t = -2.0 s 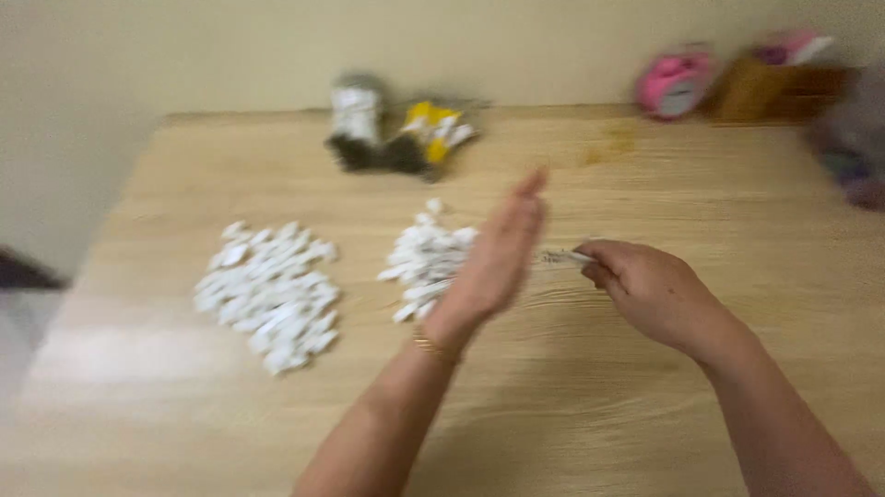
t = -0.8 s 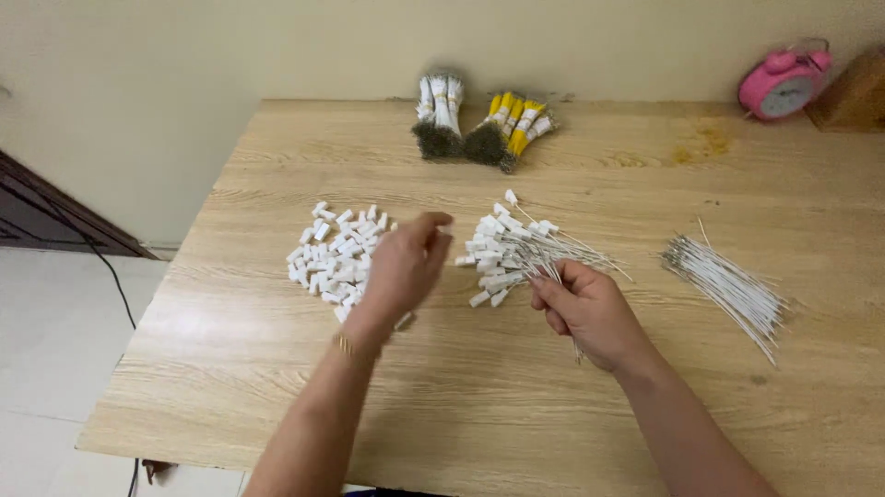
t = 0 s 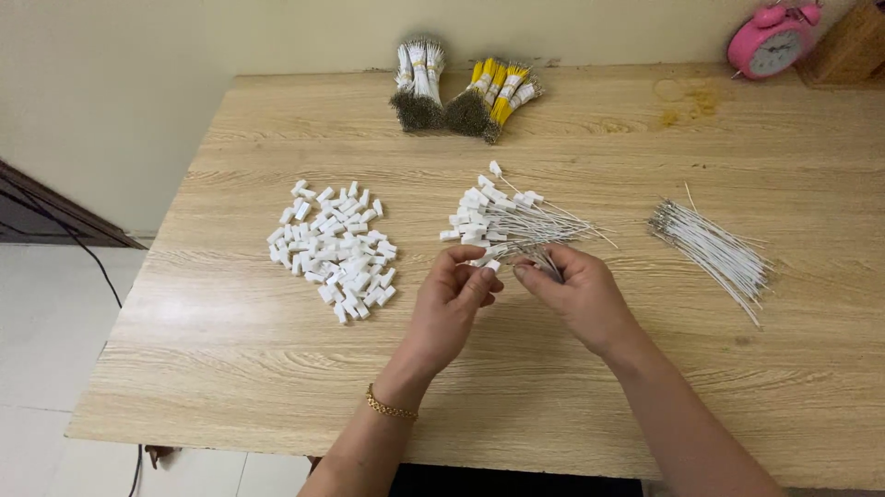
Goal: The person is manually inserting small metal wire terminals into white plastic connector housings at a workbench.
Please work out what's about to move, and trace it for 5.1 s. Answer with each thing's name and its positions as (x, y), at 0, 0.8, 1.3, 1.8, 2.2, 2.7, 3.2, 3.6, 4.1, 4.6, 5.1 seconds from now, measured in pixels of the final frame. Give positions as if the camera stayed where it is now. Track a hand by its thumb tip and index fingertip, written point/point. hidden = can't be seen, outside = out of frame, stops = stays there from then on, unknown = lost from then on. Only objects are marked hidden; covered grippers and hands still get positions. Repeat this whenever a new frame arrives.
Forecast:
bunch of white wires with metal terminals: (548, 264) (536, 274) (532, 273) (526, 276) (549, 248) (566, 238) (555, 250) (546, 260) (528, 256) (523, 266) (534, 275)
white plastic connector housing: (492, 266) (489, 275) (493, 277) (491, 278) (479, 292) (463, 308) stops
white plastic connector housing: hidden hidden hidden hidden hidden hidden (462, 233) (500, 267) (497, 260) (494, 254) (483, 254)
left hand: (487, 271)/(490, 260) (472, 274)/(485, 268) (478, 275)/(489, 272) (479, 275)/(486, 272) (477, 274)/(477, 268) (380, 205)/(376, 206) (456, 237)/(463, 221) (495, 267)/(504, 254) (493, 262)/(502, 259) (479, 258)/(495, 248) (479, 262)/(489, 253)
right hand: (521, 270)/(515, 266) (516, 283)/(515, 279) (510, 280)/(524, 293) (512, 290)/(518, 292) (540, 247)/(536, 259) (549, 245)/(550, 243) (532, 256)/(528, 257) (527, 266)/(526, 262) (514, 265)/(511, 259) (503, 271)/(496, 273) (510, 284)/(513, 286)

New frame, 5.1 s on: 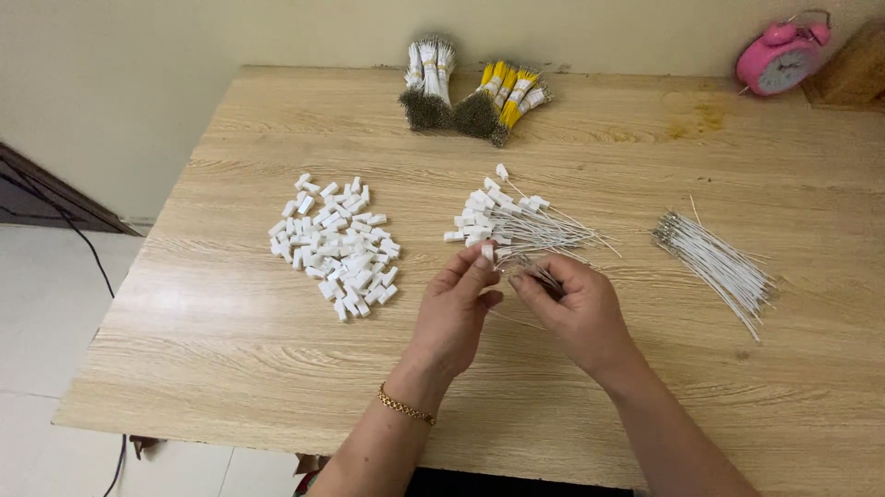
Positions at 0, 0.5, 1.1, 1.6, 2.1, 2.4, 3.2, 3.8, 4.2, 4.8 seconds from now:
bunch of white wires with metal terminals: (541, 275) (539, 277) (543, 268) (523, 265) (534, 249) (552, 244) (540, 266) (539, 274) (530, 277) (521, 270)
white plastic connector housing: (488, 251) (488, 256) (492, 260) (492, 262) (478, 295) stops
left hand: (485, 260)/(495, 251) (479, 259)/(481, 245) (485, 265)/(482, 251) (490, 266)/(482, 254) (379, 216)/(368, 214) (408, 212)/(394, 206) (475, 253)/(477, 239) (472, 263)/(470, 237) (483, 270)/(483, 252) (488, 269)/(485, 254)
right hand: (516, 283)/(518, 285) (516, 284)/(518, 289) (525, 275)/(531, 274) (511, 272)/(517, 269) (524, 256)/(516, 249) (541, 253)/(535, 253) (530, 275)/(522, 279) (522, 283)/(524, 291) (521, 289)/(523, 291) (513, 283)/(519, 277)

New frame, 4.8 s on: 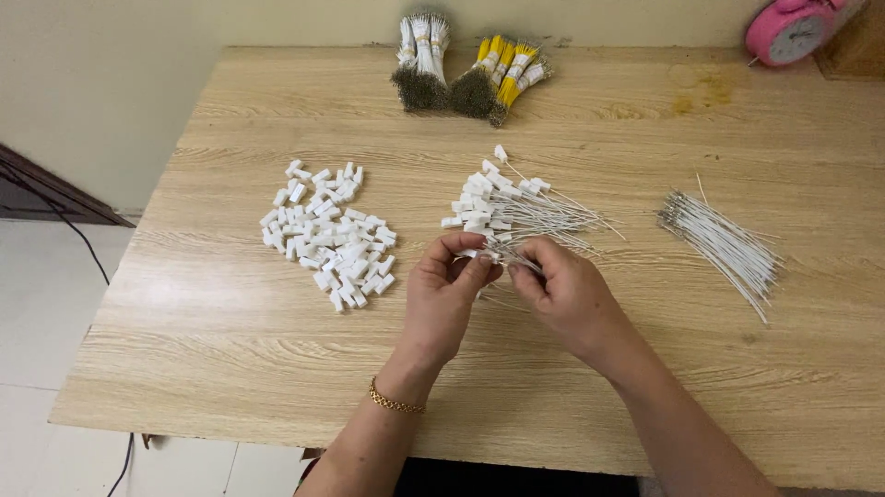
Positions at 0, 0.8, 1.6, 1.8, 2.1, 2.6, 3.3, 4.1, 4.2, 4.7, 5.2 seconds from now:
bunch of white wires with metal terminals: (520, 258) (564, 216) (521, 239) (528, 249) (530, 255) (535, 256) (534, 258) (517, 246) (526, 245) (547, 247) (545, 252)
white plastic connector housing: (467, 253) hidden hidden (491, 253) (496, 258) (490, 255) (491, 255) hidden hidden hidden hidden
left hand: (485, 257)/(482, 242) (478, 255)/(473, 245) (466, 247)/(469, 243) (479, 253)/(485, 249) (488, 257)/(495, 260) (473, 251)/(489, 244) (474, 249)/(483, 249) (400, 228)/(397, 211) (389, 234)/(389, 222) (393, 224)/(399, 220) (410, 246)/(399, 240)
right hand: (512, 272)/(517, 265) (558, 228)/(550, 217) (505, 246)/(512, 238) (507, 254)/(508, 256) (510, 264)/(505, 263) (516, 269)/(513, 267) (513, 270)/(521, 274) (515, 255)/(508, 243) (520, 250)/(510, 251) (528, 254)/(525, 247) (520, 257)/(522, 260)

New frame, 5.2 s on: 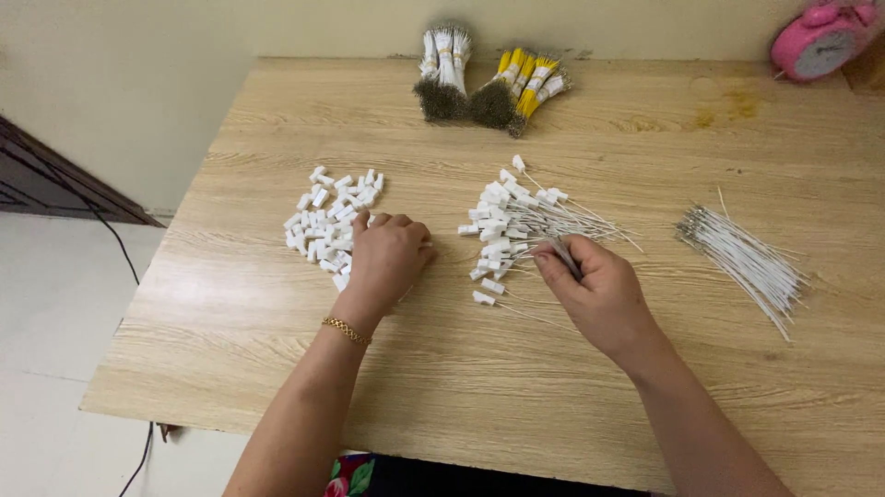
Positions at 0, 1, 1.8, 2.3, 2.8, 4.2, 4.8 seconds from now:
bunch of white wires with metal terminals: (566, 257) (558, 256) (570, 272) (557, 279) (551, 272) (550, 234) (553, 260)
white plastic connector housing: hidden (508, 259) (505, 272) (501, 278) (510, 266) hidden hidden
left hand: (431, 249)/(421, 243) (491, 260)/(504, 254) (481, 267)/(493, 270) (478, 268)/(489, 269) (491, 254)/(501, 259) (409, 252)/(406, 255) (502, 258)/(510, 256)
right hand: (541, 261)/(542, 265) (536, 268)/(534, 259) (542, 286)/(543, 278) (539, 290)/(543, 277) (537, 281)/(539, 266) (541, 243)/(533, 243) (531, 268)/(530, 265)

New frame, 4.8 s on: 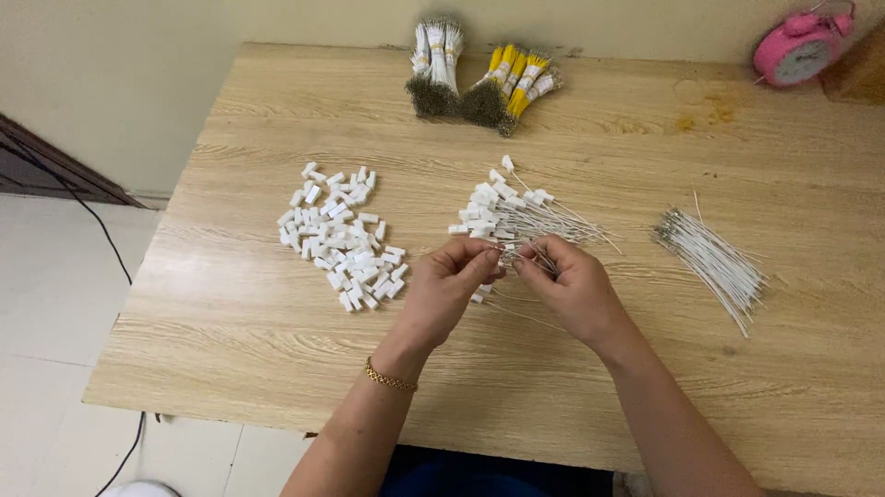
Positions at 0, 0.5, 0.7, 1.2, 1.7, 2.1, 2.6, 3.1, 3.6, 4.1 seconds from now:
bunch of white wires with metal terminals: (539, 257) (541, 261) (538, 265) (526, 258) (521, 258) (574, 220) (561, 238) (547, 252) (536, 257) (536, 260)
left hand: (492, 254)/(499, 252) (479, 253)/(484, 237) (478, 254)/(479, 240) (483, 259)/(481, 245) (493, 260)/(489, 250) (469, 260)/(464, 246) (385, 233)/(385, 234) (487, 255)/(490, 239) (499, 256)/(503, 257) (487, 261)/(485, 238)
right hand: (519, 264)/(519, 261) (518, 268)/(517, 268) (516, 267)/(519, 272) (511, 264)/(513, 266) (511, 265)/(517, 259) (566, 225)/(554, 228) (539, 242)/(533, 246) (519, 261)/(517, 259) (515, 264)/(515, 253) (517, 270)/(521, 263)

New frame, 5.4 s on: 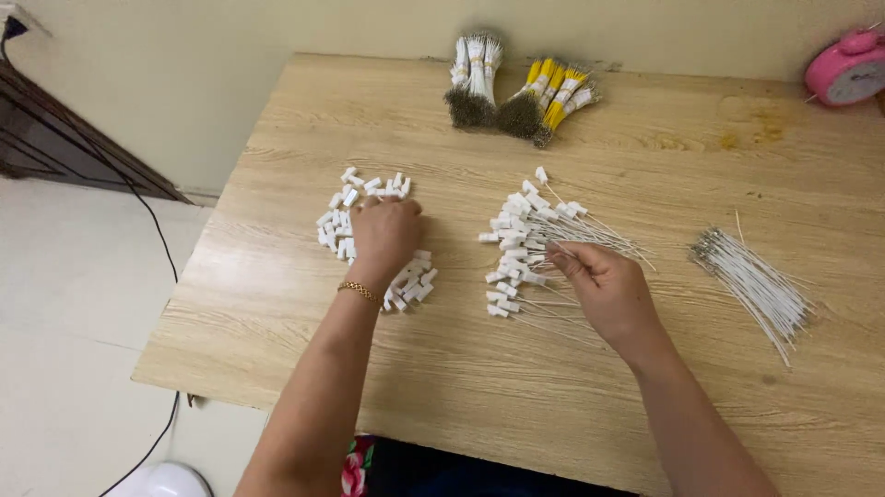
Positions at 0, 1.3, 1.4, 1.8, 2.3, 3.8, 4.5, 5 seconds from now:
bunch of white wires with metal terminals: (564, 251) (572, 264) (576, 264) (576, 265) (573, 269) (548, 278) (568, 264) (567, 272)
white plastic connector housing: hidden hidden hidden hidden hidden hidden (438, 257) (518, 262)
left hand: (422, 220)/(415, 215) (529, 279)/(538, 261) (521, 272)/(529, 255) (509, 261)/(528, 261) (502, 256)/(524, 262) (505, 266)/(521, 269) (433, 260)/(435, 256) (501, 262)/(517, 253)
right hand: (557, 259)/(550, 249) (548, 274)/(545, 272) (556, 272)/(551, 270) (554, 274)/(554, 273) (552, 279)/(552, 279) (535, 284)/(537, 288) (548, 268)/(546, 269) (549, 275)/(545, 270)

